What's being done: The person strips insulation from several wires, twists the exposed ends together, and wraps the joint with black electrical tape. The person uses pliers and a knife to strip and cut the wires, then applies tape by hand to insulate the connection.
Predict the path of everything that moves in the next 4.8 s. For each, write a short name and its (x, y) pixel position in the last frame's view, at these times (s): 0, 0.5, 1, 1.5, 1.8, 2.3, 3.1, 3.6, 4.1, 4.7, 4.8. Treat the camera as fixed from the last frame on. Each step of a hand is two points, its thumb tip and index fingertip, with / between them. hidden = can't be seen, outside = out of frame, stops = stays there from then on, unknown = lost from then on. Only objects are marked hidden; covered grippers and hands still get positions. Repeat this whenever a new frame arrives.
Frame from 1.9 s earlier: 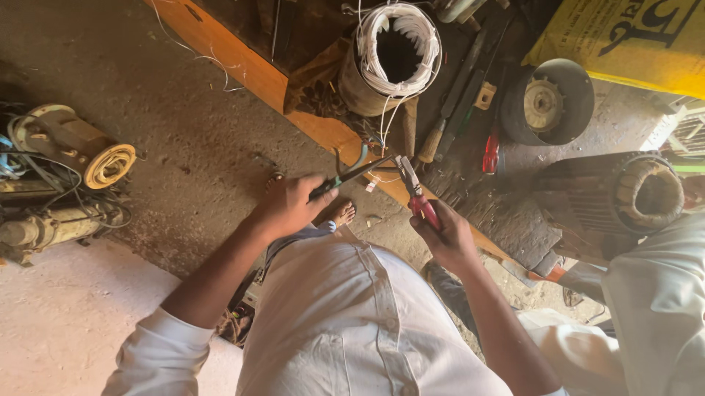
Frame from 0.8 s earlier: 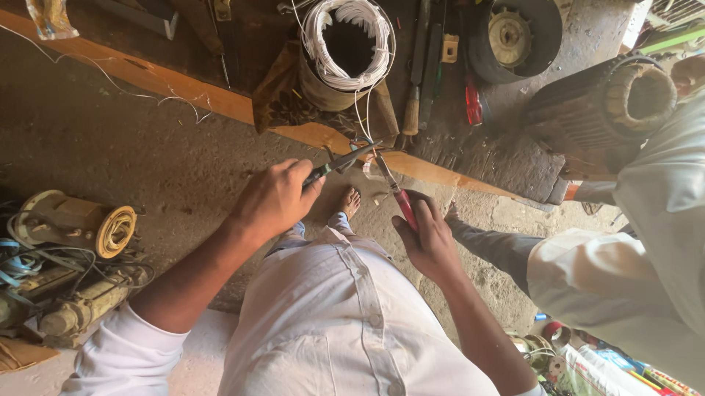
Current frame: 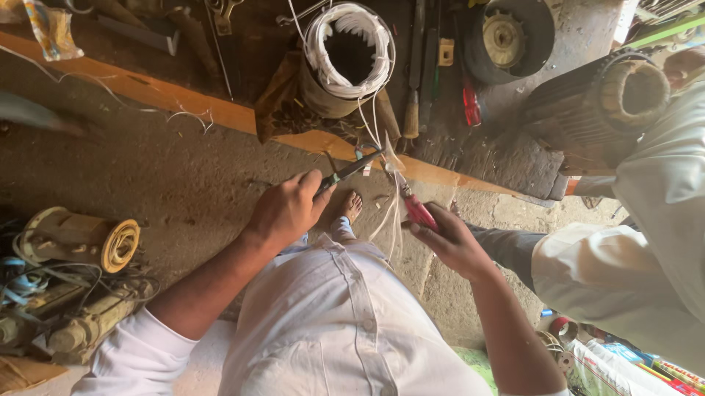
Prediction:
red-handled pliers: (409, 197) (412, 189) (413, 202) (425, 178) (418, 197) (421, 183) (425, 181) (421, 187) (427, 176) stops
green-handled scissors: (340, 175) (346, 172) (345, 175) (352, 175) (351, 176) (350, 175) (353, 176) stops
thin white wire piece: (391, 216) (392, 229) (412, 193) (434, 152) (420, 177) (401, 210) (393, 208) (416, 224) (426, 219) (480, 148) (490, 135)
left hand: (331, 190)/(313, 191) (336, 189)/(318, 190) (339, 187)/(320, 190) (344, 192)/(324, 196) (346, 188)/(326, 194) stops
right hand: (412, 230)/(409, 222) (415, 223)/(426, 212) (408, 228)/(416, 208) (439, 206)/(453, 173) (424, 205)/(416, 211) (425, 209)/(430, 203) (423, 200)/(439, 198) (428, 216)/(421, 210) (432, 192)/(437, 179) (429, 201)/(436, 191) (428, 206)/(434, 196)

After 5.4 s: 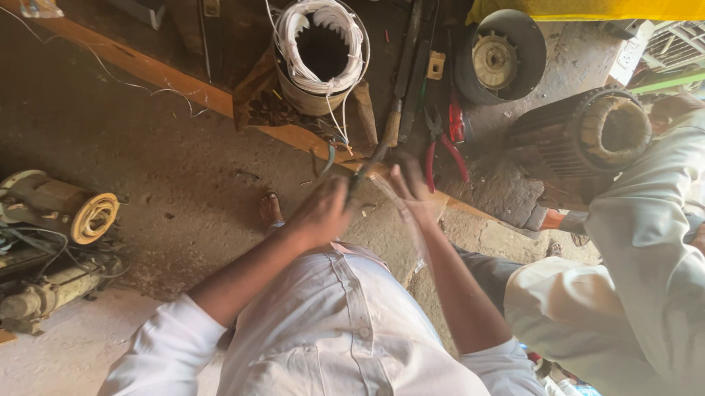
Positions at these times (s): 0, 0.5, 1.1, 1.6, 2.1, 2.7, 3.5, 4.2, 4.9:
green-handled scissors: (358, 176) (427, 165) (346, 175) (348, 177) (324, 166) (324, 167) (431, 157) (438, 129) (438, 129)
thin white wire piece: (400, 207) (381, 209) (267, 248) (266, 249) (264, 246) (254, 244) hidden hidden hidden
left hand: (362, 198)/(352, 187) (355, 160)/(354, 160) (295, 164)/(302, 161) (299, 169)/(301, 168) (290, 171)/(302, 170) (287, 168)/(297, 170) (288, 126)/(301, 121) (190, 97)/(196, 56) (321, 119)/(315, 77)
right hand: (395, 161)/(393, 154) (414, 182)/(417, 153) (352, 187)/(350, 158) (356, 191)/(355, 161) (338, 179)/(331, 155) (309, 177)/(320, 173) (423, 166)/(436, 146) (368, 139)/(373, 108) (391, 179)/(398, 161)

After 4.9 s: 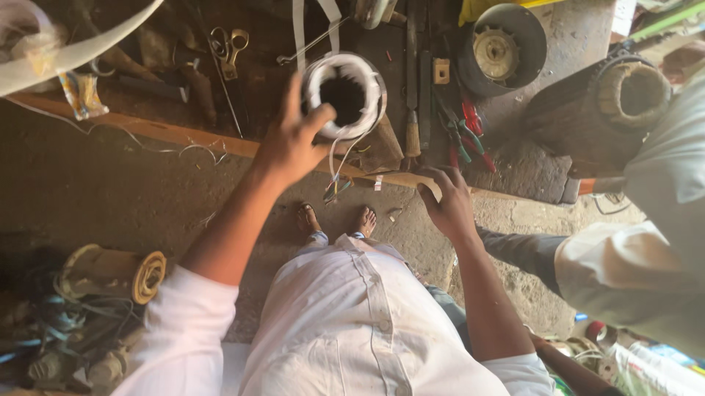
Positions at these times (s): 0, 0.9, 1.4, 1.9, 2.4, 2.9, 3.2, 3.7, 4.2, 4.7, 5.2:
roll of black electrical tape: hidden (96, 66) (96, 66) (96, 66) (96, 66) (157, 93) (195, 110) (263, 139) (327, 170) (363, 185) (337, 181)
left hand: (346, 147)/(335, 112) (284, 165)/(316, 164) (305, 163)/(310, 167) (306, 154)/(317, 156) (316, 148)/(326, 156) (110, 54)/(102, 43) (110, 47)/(108, 51) (249, 151)/(247, 133) (317, 183)/(310, 166) (304, 155)/(304, 151) (297, 178)/(293, 175)
right hand: (419, 185)/(423, 167) (337, 157)/(333, 153) (333, 133)/(324, 131) (339, 131)/(331, 131) (343, 133)/(337, 134) (385, 184)/(379, 174) (388, 179)/(380, 170) (339, 186)/(336, 159) (327, 199)/(337, 180) (361, 204)/(367, 192) (333, 198)/(336, 185)

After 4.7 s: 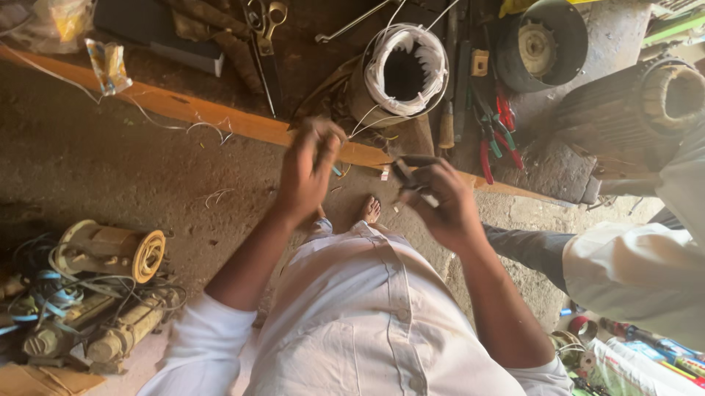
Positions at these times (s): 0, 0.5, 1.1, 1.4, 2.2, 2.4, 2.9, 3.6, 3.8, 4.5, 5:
roll of black electrical tape: (405, 174) (375, 168) (357, 164) (353, 145) (366, 167) (354, 164) (355, 158) (366, 170) (352, 159) (347, 152) (354, 136)
left hand: (343, 140)/(342, 135) (334, 163)/(328, 159) (337, 162)/(338, 149) (342, 165)/(338, 158) (327, 153)/(321, 147) (332, 160)/(323, 144) (336, 162)/(330, 140) (332, 156)/(327, 148) (333, 160)/(326, 141) (330, 159)/(331, 152) (341, 148)/(332, 152)
right hand: (400, 193)/(406, 181) (370, 185)/(370, 172) (356, 179)/(358, 167) (368, 166)/(362, 138) (366, 178)/(370, 156) (351, 174)/(360, 157) (349, 168)/(360, 152) (361, 180)/(372, 163) (349, 173)/(357, 156) (371, 171)/(373, 143) (353, 165)/(362, 146)

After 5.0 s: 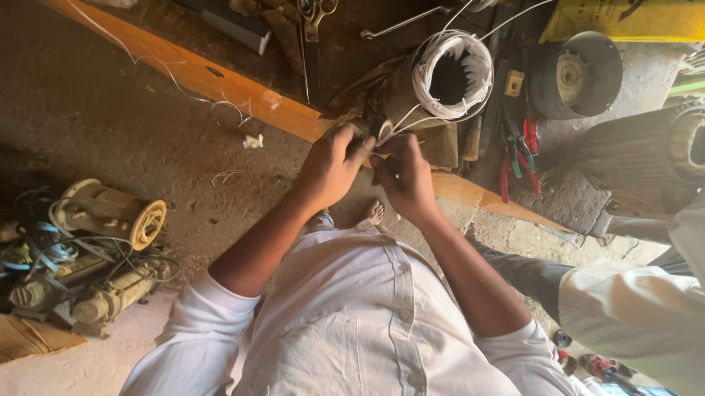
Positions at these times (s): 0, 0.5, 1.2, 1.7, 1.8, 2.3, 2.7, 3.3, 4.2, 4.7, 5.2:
roll of black electrical tape: (384, 134) (370, 111) (373, 124) (376, 138) (367, 118) (376, 133) (379, 115) (385, 113) (373, 123) (385, 144) (405, 156)
left hand: (370, 143)/(360, 146) (373, 140)/(360, 138) (358, 133)/(366, 119) (362, 134)/(364, 138) (364, 145)/(365, 145) (371, 135)/(359, 153) (367, 139)/(364, 135) (368, 141)/(363, 134) (375, 131)/(365, 133) (383, 130)/(367, 130) (370, 131)/(369, 137)
right hand: (377, 162)/(389, 146) (389, 142)/(390, 113) (391, 135)/(379, 127) (386, 153)/(383, 129) (381, 132)/(386, 127) (383, 158)/(390, 142) (408, 130)/(409, 117) (419, 123)/(422, 114) (390, 153)/(392, 137) (383, 150)/(377, 133) (410, 161)/(389, 169)

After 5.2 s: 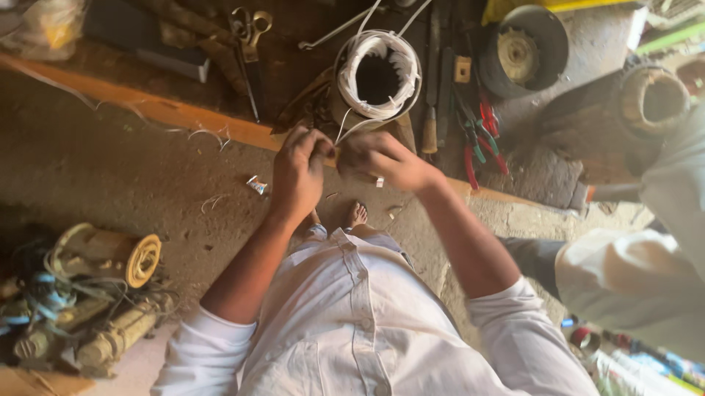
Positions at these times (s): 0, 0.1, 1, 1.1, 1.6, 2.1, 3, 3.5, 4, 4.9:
roll of black electrical tape: (352, 160) (347, 203) (453, 127) (453, 127) (453, 127) (453, 127) hidden hidden hidden hidden
large brass-handled scissors: (250, 53) (250, 53) (250, 53) (250, 53) (250, 53) (250, 53) (261, 50) (301, 29) (285, 100) (209, 110)
wide black rubber strip: (151, 43) (151, 43) (151, 43) (151, 43) (151, 43) (151, 43) (181, 27) (215, 78) (227, 75) (225, 75)
left hand: (322, 139)/(322, 145) (322, 132)/(322, 142) (317, 150)/(305, 139) (318, 148)/(307, 144) (329, 155)/(324, 145) (228, 103)/(223, 78) outside (163, 13)/outside (188, 15)/outside (188, 26)/outside
right hand: (357, 164)/(340, 175) (362, 205)/(348, 210) (331, 143)/(321, 129) (330, 139)/(323, 126) (334, 145)/(327, 136) (227, 89)/(249, 65) (248, 40)/(271, 32) outside (279, 108)/(289, 88) (220, 111)/(212, 143)

